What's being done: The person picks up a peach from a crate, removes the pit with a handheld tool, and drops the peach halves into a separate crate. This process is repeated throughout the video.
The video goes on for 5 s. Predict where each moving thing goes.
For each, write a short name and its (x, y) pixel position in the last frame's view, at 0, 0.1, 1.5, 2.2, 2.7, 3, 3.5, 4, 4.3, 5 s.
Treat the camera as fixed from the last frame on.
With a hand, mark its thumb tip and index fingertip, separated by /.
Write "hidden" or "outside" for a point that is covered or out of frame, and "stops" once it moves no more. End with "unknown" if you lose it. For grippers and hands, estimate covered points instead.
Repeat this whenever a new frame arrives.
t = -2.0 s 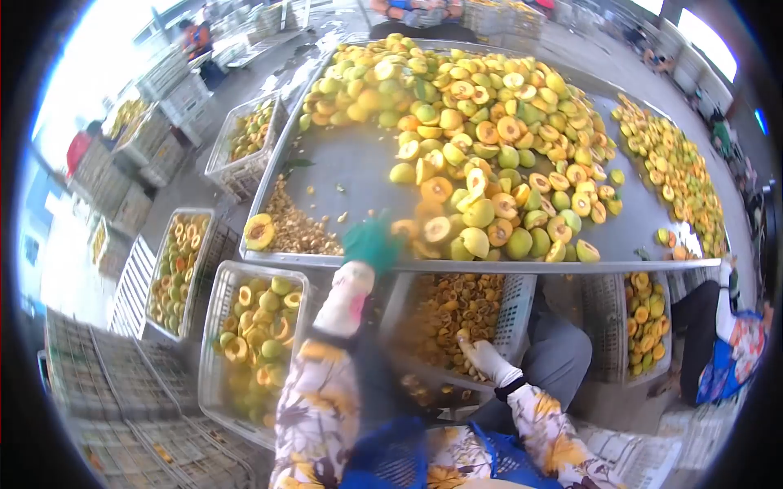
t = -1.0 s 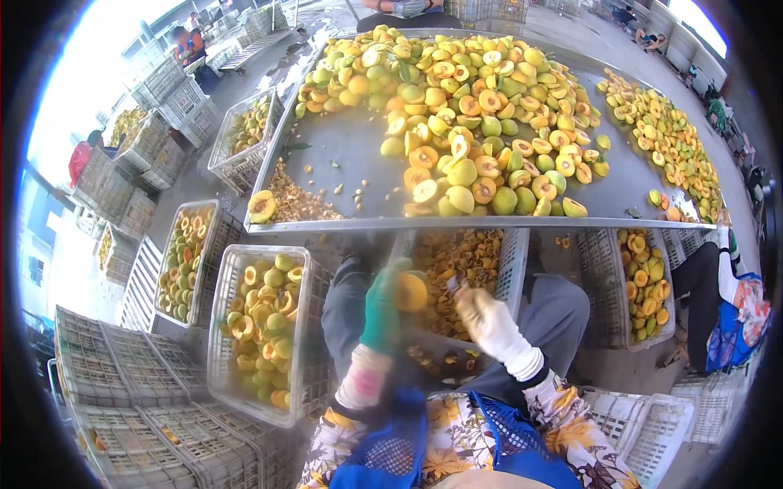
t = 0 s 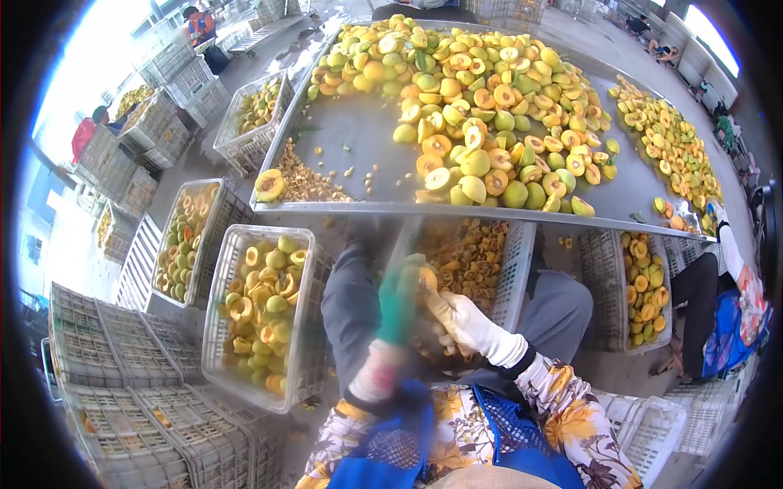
handheld pitting tool: (434, 300) (438, 304) (484, 281) (442, 275) (433, 289) (435, 282) (457, 288) (467, 287) (448, 241) (424, 277)
yellow peach half: (428, 196) (428, 196) (395, 189) (430, 251) (432, 270) (390, 242) hidden hidden hidden hidden
yellow peach half: hidden hidden hidden hidden hidden hidden hidden (401, 151) (405, 214) (415, 253)
left hand: (410, 262)/(421, 257) (420, 266)/(428, 265) (393, 173)/(406, 173) (420, 239)/(423, 229) (429, 250)/(436, 253) (375, 227)/(382, 222) (380, 168)/(374, 149) (407, 152)/(404, 148) (379, 183)/(409, 190) (412, 249)/(412, 232)
right hand: (431, 291)/(430, 319) (432, 294)/(431, 321) (482, 284)/(484, 285) (436, 275)/(442, 277) (433, 275)/(430, 306) (439, 274)/(421, 302) (454, 285)/(462, 293) (465, 283)/(469, 287) (449, 255)/(454, 257) (421, 263)/(416, 290)

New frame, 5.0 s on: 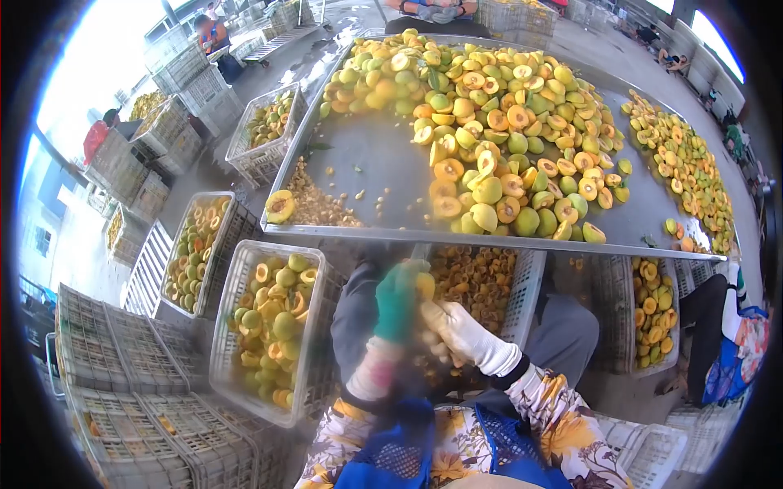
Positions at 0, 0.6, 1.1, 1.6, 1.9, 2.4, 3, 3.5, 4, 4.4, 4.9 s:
handheld pitting tool: (432, 313) (473, 325) (484, 303) (438, 306) (436, 314) (435, 342) (471, 314) (470, 320) (465, 326) (449, 326) (309, 336)
yellow peach half: (447, 207) (447, 207) (429, 216) (427, 280) (428, 292) (435, 309) hidden hidden hidden hidden hidden
left hand: (421, 282)/(421, 265) (364, 244)/(357, 235) (428, 192)/(436, 194) (412, 268)/(425, 262) (413, 275)/(424, 272) (441, 301)/(444, 300) (286, 317)/(275, 308) (273, 282)/(267, 271) (249, 327)/(243, 320) (260, 335)/(254, 332) (264, 387)/(256, 382)
right hand: (429, 299)/(423, 325) (469, 325)/(478, 327) (476, 305)/(486, 307) (433, 306)/(445, 309) (431, 316)/(440, 315) (428, 322)/(431, 350) (461, 317)/(473, 322) (464, 322)/(469, 332) (456, 323)/(464, 335) (441, 322)/(450, 334) (293, 330)/(299, 325)

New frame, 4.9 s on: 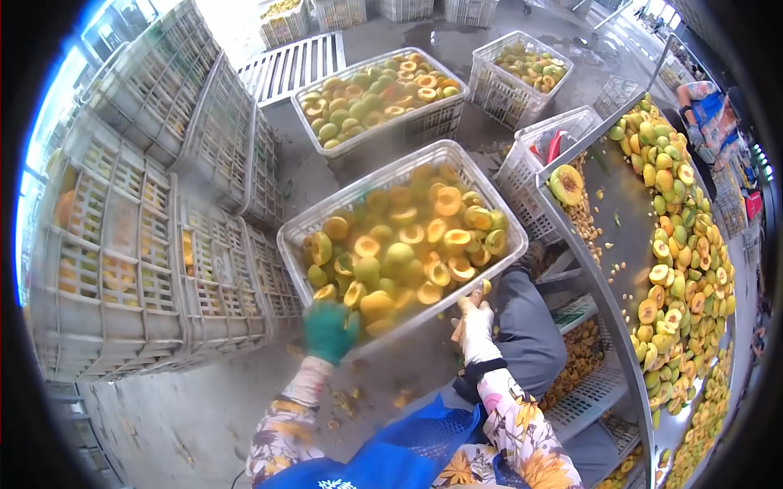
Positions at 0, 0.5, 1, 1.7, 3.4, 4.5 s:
handheld pitting tool: (469, 313) (458, 284) (454, 259) (451, 277) hidden (642, 441)
white plastic crate of peach halves: (401, 244) (401, 247) (400, 238) (404, 253) (375, 223) (375, 223)
left hand: (361, 311)/(358, 298) (328, 239)/(323, 221) (323, 203)/(318, 197) (335, 217)/(323, 211) unknown
right hand: (460, 294)/(465, 291) (447, 289)/(451, 286) (440, 264)/(443, 264) (442, 286)/(446, 281) unknown

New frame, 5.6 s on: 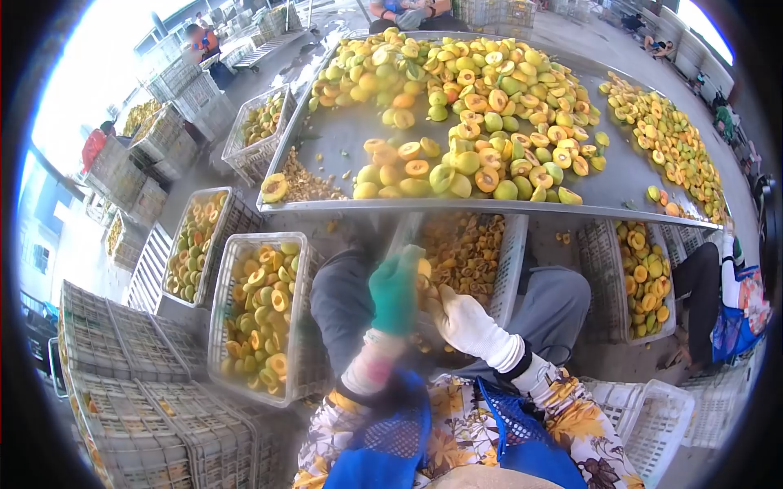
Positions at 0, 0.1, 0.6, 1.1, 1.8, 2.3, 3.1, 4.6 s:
handheld pitting tool: (434, 297) (430, 299) (429, 299) (473, 280) (458, 267) (418, 264) (437, 250) (421, 286)
yellow peach half: (422, 270) (421, 275) (422, 275) (278, 263) hidden hidden hidden hidden
yellow peach half: (366, 192) (366, 192) (366, 192) (366, 192) (358, 212) (406, 247) (399, 241) hidden
yellow peach half: hidden hidden hidden hidden (389, 189) (389, 189) (389, 189) (421, 265)
left hand: (418, 258)/(418, 254) (418, 259)/(418, 256) (413, 254)/(425, 256) (290, 258)/(285, 246) (338, 198)/(360, 197) (388, 236)/(402, 229) (383, 241)/(393, 223) (402, 246)/(419, 243)
right hand: (430, 306)/(436, 301) (427, 306)/(426, 294) (427, 280)/(426, 311) (468, 274)/(477, 279) (456, 274)/(456, 277) (414, 270)/(427, 274) (430, 255)/(432, 265) (427, 272)/(413, 295)

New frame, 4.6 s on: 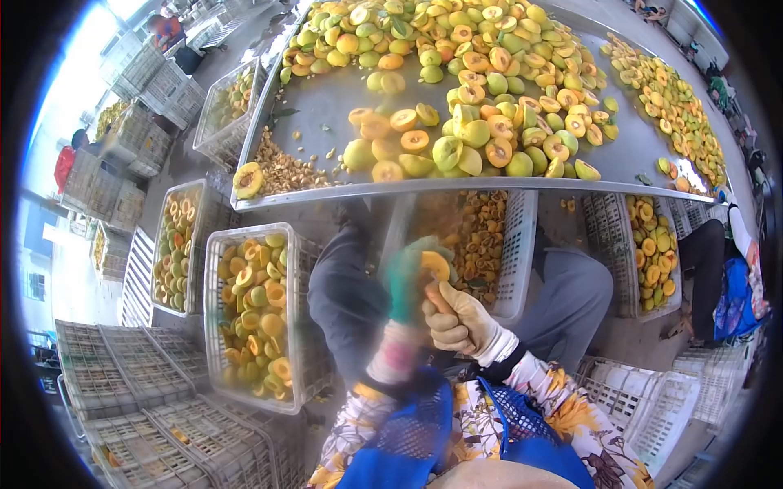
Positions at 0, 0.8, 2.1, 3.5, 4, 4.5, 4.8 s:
handheld pitting tool: (438, 298) (471, 262) (437, 279) (469, 282) (480, 266) (442, 271) (439, 279)
yellow-green peach half: (358, 155) (358, 155) (421, 261) (264, 266) hidden hidden hidden
orange-yellow peach half: (385, 148) (385, 148) (385, 148) (385, 148) (374, 125) (413, 249) (425, 255)
left hand: (412, 252)/(431, 243) (349, 170)/(339, 150) (412, 239)/(425, 236) (273, 268)/(251, 253) (372, 144)/(358, 136) (375, 223)/(408, 225) (417, 247)/(417, 232)
right hand: (444, 280)/(430, 311) (466, 258)/(474, 257) (430, 281)/(443, 281) (465, 291)/(475, 290) (477, 265)/(484, 267) (440, 279)/(448, 274) (435, 286)/(447, 291)

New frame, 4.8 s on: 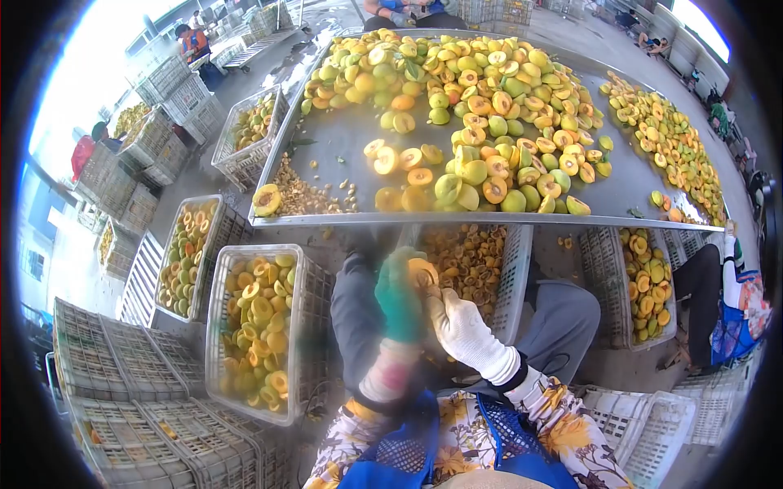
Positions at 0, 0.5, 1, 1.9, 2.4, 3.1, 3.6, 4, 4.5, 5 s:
handheld pitting tool: (433, 295) (424, 311) (456, 296) (433, 283) (429, 301) (458, 297) (465, 296) (475, 288) (483, 315) (436, 321)
orange-yellow peach half: (388, 199) (388, 199) (388, 199) (411, 261) (422, 279) hidden hidden hidden hidden hidden
pale yellow peach half: (384, 160) (384, 160) (384, 160) (384, 160) (384, 160) (384, 160) (393, 154) (386, 246) (419, 290) (429, 298)
left hand: (415, 265)/(416, 253) (402, 258)/(414, 261) (299, 259)/(297, 260) (382, 232)/(414, 238) (417, 255)/(428, 264) (308, 243)/(300, 238) (396, 177)/(389, 156) (374, 230)/(388, 228) (386, 266)/(418, 264) (419, 289)/(421, 276)
right hand: (429, 300)/(440, 306) (423, 290)/(420, 320) (454, 302)/(466, 300) (430, 291)/(441, 289) (421, 297)/(428, 316) (456, 301)/(467, 301) (460, 291)/(468, 302) (477, 276)/(465, 295) (489, 291)/(474, 318) (433, 322)/(446, 327)

